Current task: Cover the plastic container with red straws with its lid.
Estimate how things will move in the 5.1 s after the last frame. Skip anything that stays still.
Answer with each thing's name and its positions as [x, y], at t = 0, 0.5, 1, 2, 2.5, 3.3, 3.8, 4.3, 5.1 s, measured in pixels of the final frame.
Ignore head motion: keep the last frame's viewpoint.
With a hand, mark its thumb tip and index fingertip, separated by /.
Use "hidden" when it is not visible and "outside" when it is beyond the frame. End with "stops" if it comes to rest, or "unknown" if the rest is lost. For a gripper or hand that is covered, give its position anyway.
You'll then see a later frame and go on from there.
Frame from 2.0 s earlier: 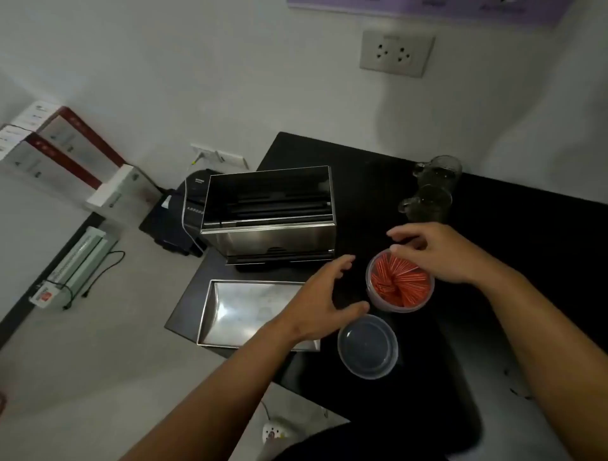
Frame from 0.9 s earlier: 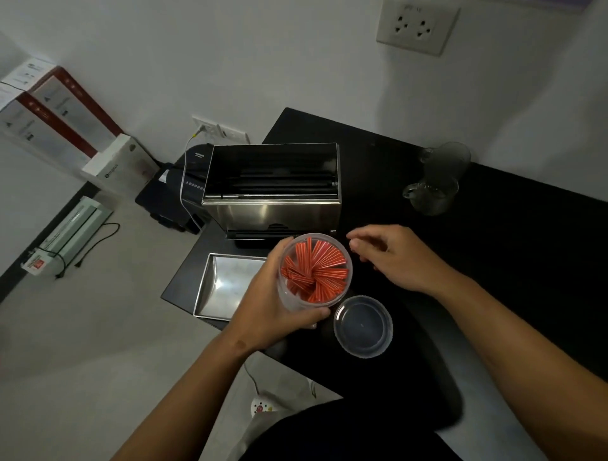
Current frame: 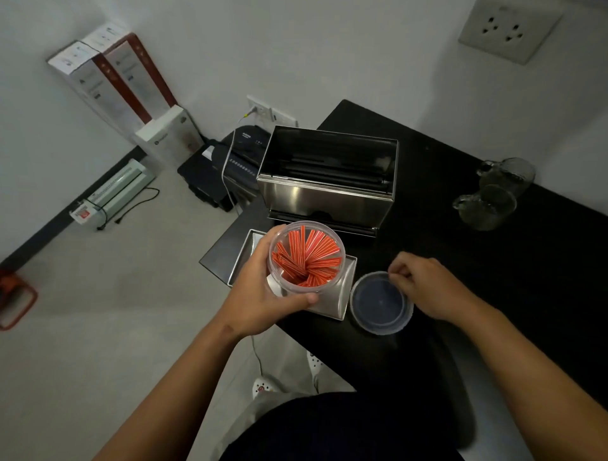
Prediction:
clear plastic container of red straws: [307, 261] [296, 262] [294, 269] [276, 277] [264, 268] [261, 273] [260, 260] [252, 260] [248, 262]
round clear plastic lid: [382, 303] [358, 256] [316, 232] [273, 243] [254, 231] [242, 234] [236, 222] [225, 220] [219, 224]
left hand: [317, 293]/[295, 226] [308, 285]/[285, 217] [303, 277]/[285, 215] [272, 254]/[270, 212] [269, 244]/[263, 199] [252, 246]/[249, 212] [237, 225]/[240, 203] [201, 225]/[238, 205] [197, 230]/[233, 210]
right hand: [389, 274]/[388, 275] [362, 246]/[354, 228] [326, 249]/[319, 233] [297, 265]/[291, 242] [286, 253]/[276, 224] [274, 260]/[284, 204] [301, 208]/[286, 183] [273, 213]/[273, 188] [239, 283]/[255, 229]

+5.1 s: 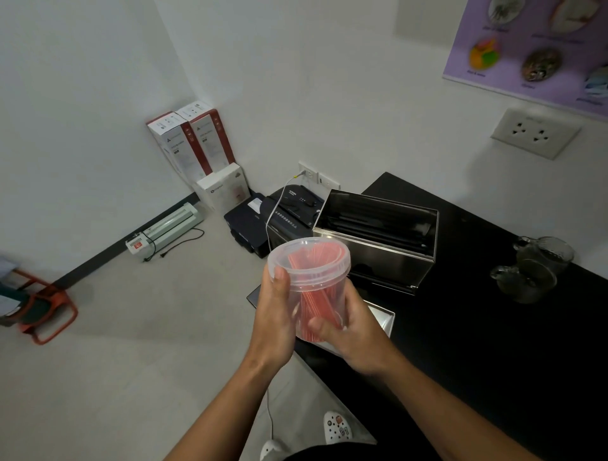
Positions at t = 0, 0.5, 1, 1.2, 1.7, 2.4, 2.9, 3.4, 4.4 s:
clear plastic container of red straws: [314, 295] [328, 297] [341, 289] [342, 295] [346, 304] [331, 278] [336, 291] [336, 291] [369, 281]
round clear plastic lid: [309, 259] [313, 269] [318, 263] [321, 265] [325, 264] [308, 250] [314, 260] [315, 257] [360, 259]
left hand: [286, 262]/[301, 252] [326, 261]/[330, 226] [334, 269]/[339, 232] [333, 272]/[342, 234] [346, 276]/[351, 233] [322, 249]/[329, 218] [325, 258]/[336, 230] [329, 257]/[340, 225] [330, 255]/[341, 252]
right hand: [303, 313]/[315, 270] [311, 324]/[324, 262] [324, 320]/[333, 254] [332, 306]/[326, 265] [346, 285]/[304, 283] [310, 299]/[325, 232] [325, 297]/[319, 247] [328, 285]/[317, 248] [384, 259]/[362, 241]

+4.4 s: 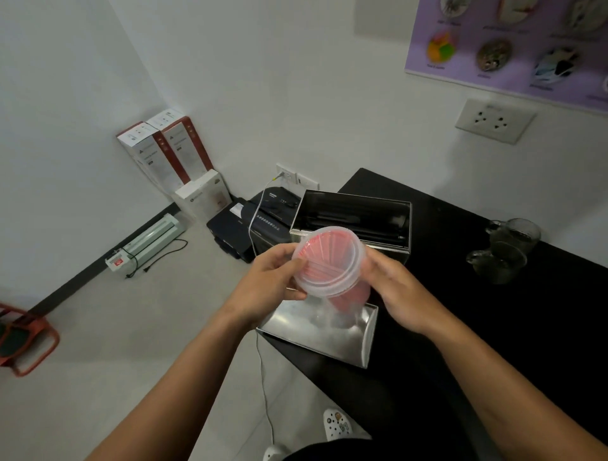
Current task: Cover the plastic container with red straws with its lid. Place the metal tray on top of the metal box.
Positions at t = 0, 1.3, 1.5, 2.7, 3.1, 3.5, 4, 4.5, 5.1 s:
clear plastic container of red straws: [337, 280] [443, 320] stops
round clear plastic lid: [329, 259] [449, 317] stops
shiny metal tray: [318, 329] [318, 329] [318, 329] [294, 300] [275, 286] [273, 284] [287, 288] [299, 255] [330, 231]
left hand: [304, 257]/[315, 252] [370, 293]/[373, 282] [316, 284]/[319, 274] [235, 284]/[249, 260] [220, 268]/[232, 249] [220, 240]/[243, 247] [252, 253]/[245, 241] [243, 222]/[239, 213] [286, 224]/[287, 197]
right hand: [354, 257]/[334, 240] [452, 276]/[451, 254] [392, 281]/[388, 257] [339, 297]/[341, 295] [286, 348]/[287, 296] [312, 306]/[299, 292] [326, 286]/[314, 282] [359, 284]/[367, 249] [392, 245]/[402, 227]

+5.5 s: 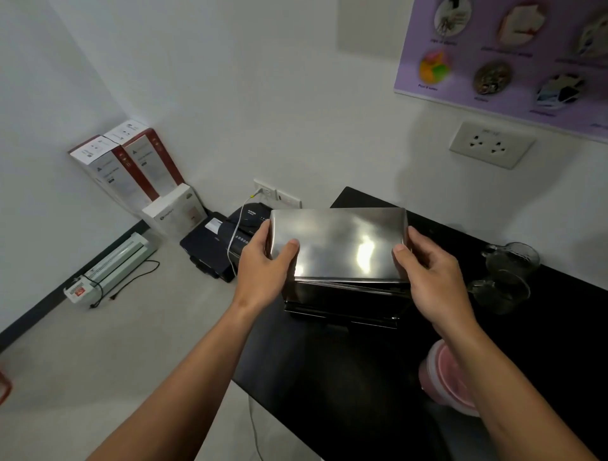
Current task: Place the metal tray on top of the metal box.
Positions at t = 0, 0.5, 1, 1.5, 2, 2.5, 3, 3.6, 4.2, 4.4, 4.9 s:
shiny metal tray: [339, 244] [342, 244] [346, 247] [344, 250] [343, 253] [349, 255] [349, 260] stops
left hand: [293, 241]/[293, 225] [303, 238]/[303, 227] [305, 244]/[299, 227] [297, 250]/[296, 223] [287, 289]/[284, 244] [299, 291]/[287, 241] [347, 290]/[344, 250] [375, 296]/[383, 276] [356, 265]/[360, 250] [349, 258]/[348, 244] [337, 255]/[344, 240]
right hand: [397, 246]/[405, 225] [392, 240]/[401, 226] [396, 247]/[405, 232] [396, 253]/[404, 235] [399, 255]/[407, 236] [406, 265]/[412, 245] [403, 290]/[406, 255] [415, 303]/[410, 283] [399, 280]/[397, 259] [383, 263]/[386, 241] [377, 259]/[379, 237]

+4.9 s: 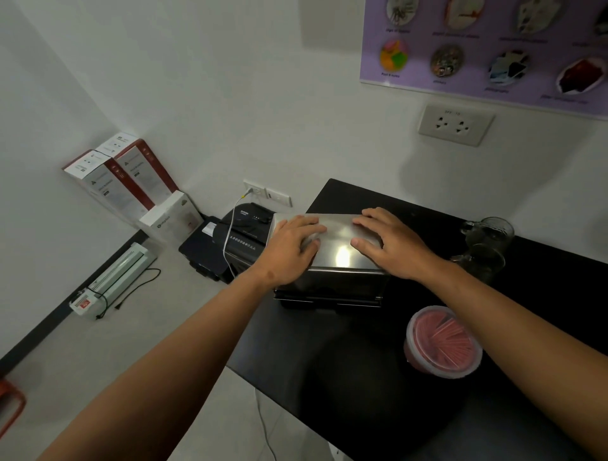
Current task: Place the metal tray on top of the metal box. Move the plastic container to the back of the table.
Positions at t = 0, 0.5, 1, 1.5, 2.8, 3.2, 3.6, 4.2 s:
shiny metal tray: [331, 242] [327, 241] [332, 231] [354, 184] [361, 167] stops
stainless steel box: [331, 282] [327, 280] [331, 270] [347, 220] [354, 202] [354, 202] [353, 200] [354, 196]
left hand: [316, 240]/[323, 227] [286, 267]/[252, 236] [292, 243]/[285, 223] [312, 193]/[310, 184] [323, 171]/[323, 165] [322, 173]/[322, 166] [323, 175]/[316, 165] [381, 287]/[371, 250]
right hand: [353, 241]/[356, 221] [360, 272]/[381, 227] [361, 258]/[376, 223] [376, 204]/[395, 193] [382, 185]/[405, 176] [380, 188]/[414, 173] [390, 200]/[418, 182] [441, 308]/[439, 266]

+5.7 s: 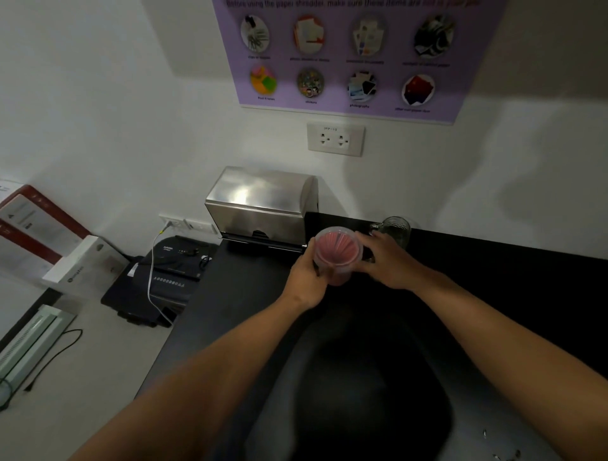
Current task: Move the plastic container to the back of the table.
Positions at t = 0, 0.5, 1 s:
clear plastic container of red straws: [337, 257] [343, 228] [344, 221]
round clear plastic lid: [337, 247] [343, 219] [343, 213]
left hand: [332, 267]/[321, 238] [340, 235]/[333, 214] [360, 221]/[335, 206]
right hand: [347, 266]/[350, 236] [353, 237]/[349, 207] [353, 228]/[354, 200]

